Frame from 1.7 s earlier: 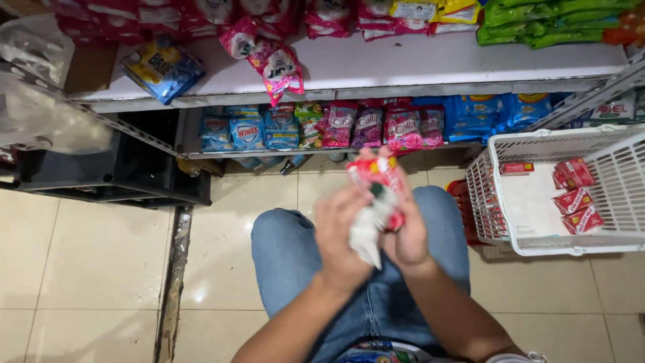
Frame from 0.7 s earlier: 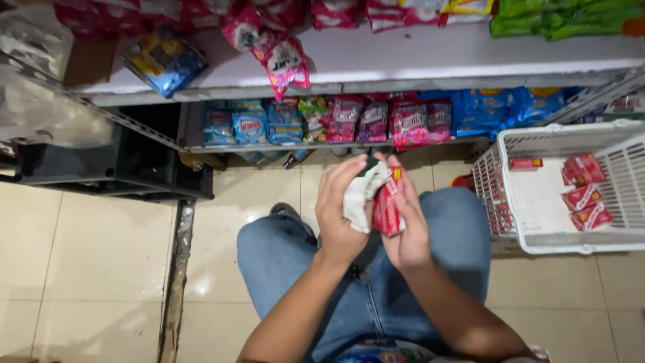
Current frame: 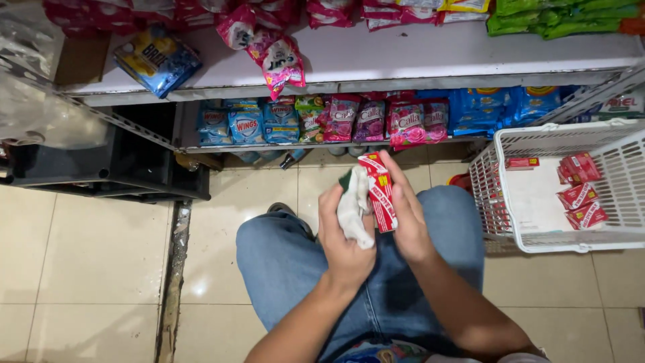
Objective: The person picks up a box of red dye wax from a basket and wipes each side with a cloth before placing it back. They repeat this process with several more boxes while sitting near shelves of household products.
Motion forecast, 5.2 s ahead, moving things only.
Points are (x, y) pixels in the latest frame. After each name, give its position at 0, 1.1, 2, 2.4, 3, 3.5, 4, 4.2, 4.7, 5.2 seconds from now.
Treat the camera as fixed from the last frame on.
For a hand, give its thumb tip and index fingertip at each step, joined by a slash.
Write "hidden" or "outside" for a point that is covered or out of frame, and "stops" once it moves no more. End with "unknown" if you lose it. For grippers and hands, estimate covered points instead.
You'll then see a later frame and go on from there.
red dye wax box: (380, 192) (384, 179) (381, 189) (373, 207) (381, 205) (379, 191) (386, 198) (407, 180) (470, 205) (484, 215)
white cloth with dark green patch: (355, 207) (385, 242) (366, 218) (349, 224) (353, 223) (365, 219) (366, 217) (395, 226) (448, 214) (466, 202)
left hand: (365, 211)/(342, 187) (386, 231)/(378, 206) (380, 213)/(365, 189) (370, 221)/(354, 199) (369, 226)/(357, 202) (375, 222)/(374, 193) (386, 221)/(384, 195) (398, 223)/(401, 194) (463, 223)/(467, 200) (476, 210)/(478, 188)
right hand: (401, 185)/(385, 153) (395, 172)/(390, 150) (382, 183)/(387, 152) (378, 192)/(375, 160) (388, 200)/(384, 158) (399, 187)/(383, 155) (406, 187)/(382, 151) (414, 190)/(407, 149) (498, 202)/(476, 170) (504, 210)/(490, 176)

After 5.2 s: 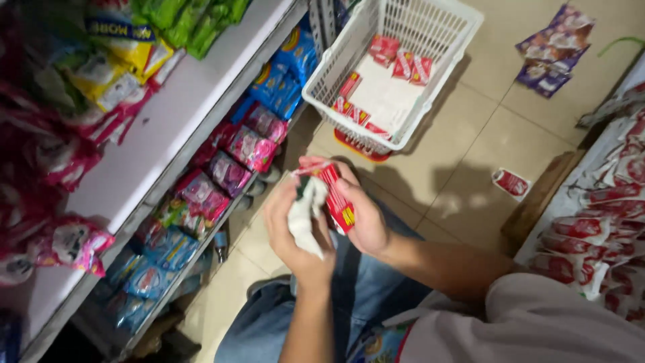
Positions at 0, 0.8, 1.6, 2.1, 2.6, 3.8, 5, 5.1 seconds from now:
red dye wax box: (336, 197) (409, 189) (292, 262) (250, 277) (272, 274) (299, 262) (246, 235) (250, 232)
white cloth with dark green patch: (306, 214) (380, 195) (264, 325) (267, 335) (256, 328) (254, 317) (269, 307) (281, 312)
left hand: (321, 208)/(301, 196) (381, 194)/(370, 169) (280, 310)/(238, 309) (279, 329)/(245, 310) (277, 315)/(238, 309) (282, 299)/(247, 296) (284, 298)/(240, 291) (291, 300)/(250, 290)
right hand: (341, 183)/(312, 162) (409, 166)/(385, 159) (282, 239)/(248, 250) (257, 279)/(226, 251) (271, 273)/(238, 241) (287, 225)/(258, 237) (263, 242)/(240, 207) (260, 233)/(240, 200)

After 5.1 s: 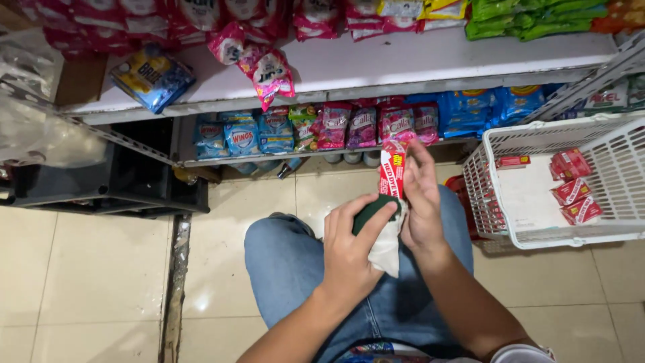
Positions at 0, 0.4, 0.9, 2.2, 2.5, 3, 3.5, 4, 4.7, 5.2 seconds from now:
red dye wax box: (393, 169) (396, 197) (384, 191) (397, 162) (393, 168) (391, 169) (362, 183) (358, 178) hidden hidden
white cloth with dark green patch: (383, 234) (360, 231) (370, 233) (359, 210) (352, 215) (357, 246) (339, 239) (349, 238) (359, 240) (374, 243)
left hand: (389, 235)/(388, 200) (370, 218)/(374, 195) (380, 227)/(387, 207) (366, 210)/(346, 188) (367, 204)/(349, 187) (358, 224)/(355, 193) (328, 222)/(345, 152) (352, 230)/(334, 151) (368, 217)/(361, 190) (358, 214)/(375, 212)
right hand: (407, 176)/(404, 145) (411, 216)/(393, 166) (400, 225)/(380, 179) (423, 167)/(408, 142) (426, 172)/(410, 148) (388, 191)/(421, 133) (392, 225)/(369, 196) (383, 211)/(387, 172) outside outside

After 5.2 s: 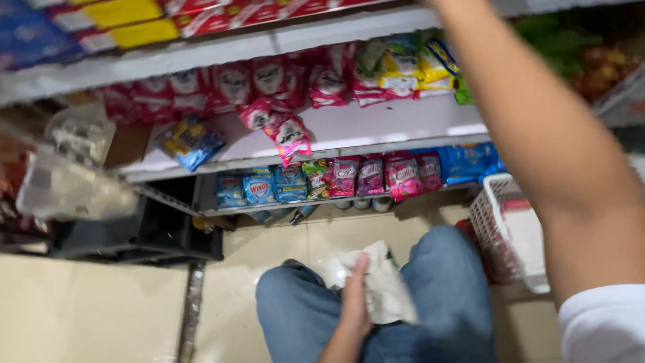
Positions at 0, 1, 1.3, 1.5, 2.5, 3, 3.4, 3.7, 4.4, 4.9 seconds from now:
white cloth with dark green patch: (383, 285) (474, 292) (478, 292) (479, 278) (357, 269) (332, 279) (328, 297) (318, 282) (334, 289) (321, 272)
red dye wax box: (516, 206) (516, 206) (534, 218) (547, 219) (374, 266) (358, 285) (345, 276) (337, 269) (341, 242) (345, 264)
left hand: (365, 256)/(382, 254) (481, 282)/(481, 275) (479, 278)/(485, 283) (481, 263)/(483, 265) (372, 280)/(372, 252) (349, 284)/(335, 259) (344, 298)/(332, 270) (333, 284)/(317, 260) (349, 294)/(337, 263) (335, 279)/(314, 246)
right hand: (386, 26)/(388, 24) (506, 249)/(516, 247) (499, 220)/(519, 215) (530, 224)/(551, 228) (388, 251)/(369, 233) (373, 263)/(353, 245) (367, 258)/(350, 235) (343, 248)/(340, 221) (359, 235)/(353, 210) (375, 245)/(364, 221)

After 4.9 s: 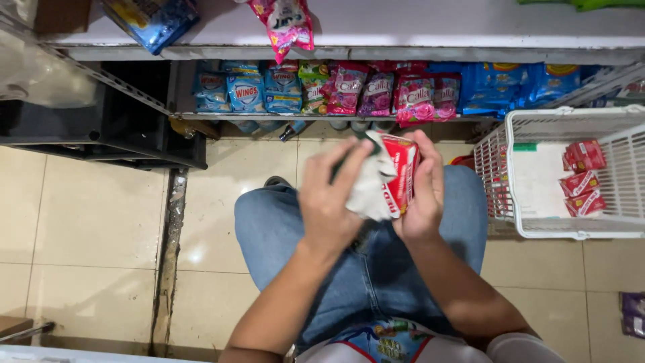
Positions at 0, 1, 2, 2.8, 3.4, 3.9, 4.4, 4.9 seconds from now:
white cloth with dark green patch: (371, 179) (358, 193) (362, 199) (339, 192) (354, 221) (348, 232) (359, 212) (368, 214)
red dye wax box: (397, 173) (384, 181) (383, 196) (374, 208) (378, 176) (388, 192) (364, 165) (382, 160)
left hand: (384, 189)/(369, 148) (384, 199)/(378, 173) (389, 209)/(378, 178) (355, 187)/(352, 160) (370, 217)/(367, 193) (363, 220)/(359, 198) (367, 207)/(354, 179) (384, 216)/(373, 186)
right hand: (427, 157)/(414, 130) (417, 150)/(379, 128) (402, 169)/(370, 145) (389, 188)/(367, 166) (392, 176)/(369, 153) (387, 211)/(372, 173) (387, 175)/(377, 144) (392, 165)/(388, 134)

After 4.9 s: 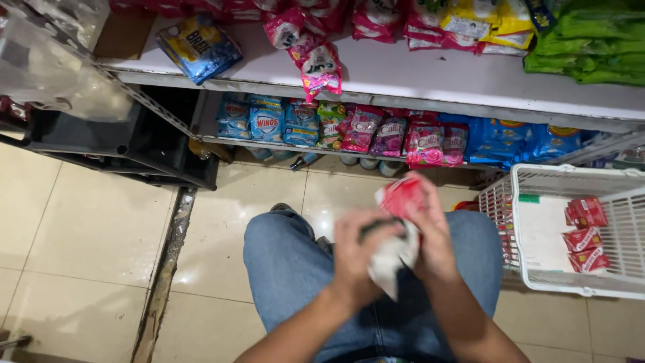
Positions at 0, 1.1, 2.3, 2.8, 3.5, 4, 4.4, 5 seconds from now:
white cloth with dark green patch: (391, 252) (418, 264) (385, 253) (378, 238) (385, 233) (388, 221) (403, 256) (368, 209)
red dye wax box: (402, 200) (413, 196) (395, 210) (399, 223) (402, 223) (391, 253) (391, 203) (380, 239)
left hand: (405, 255)/(398, 226) (406, 258)/(423, 229) (402, 256)/(403, 231) (397, 244)/(394, 218) (397, 243)/(396, 206) (394, 231)/(397, 194) (392, 258)/(401, 220) (372, 215)/(367, 183)
right hand: (413, 205)/(410, 176) (440, 198)/(428, 169) (405, 206)/(401, 180) (412, 202)/(403, 185) (432, 202)/(400, 173) (412, 218)/(387, 193) (412, 203)/(396, 172) (387, 235)/(383, 197)

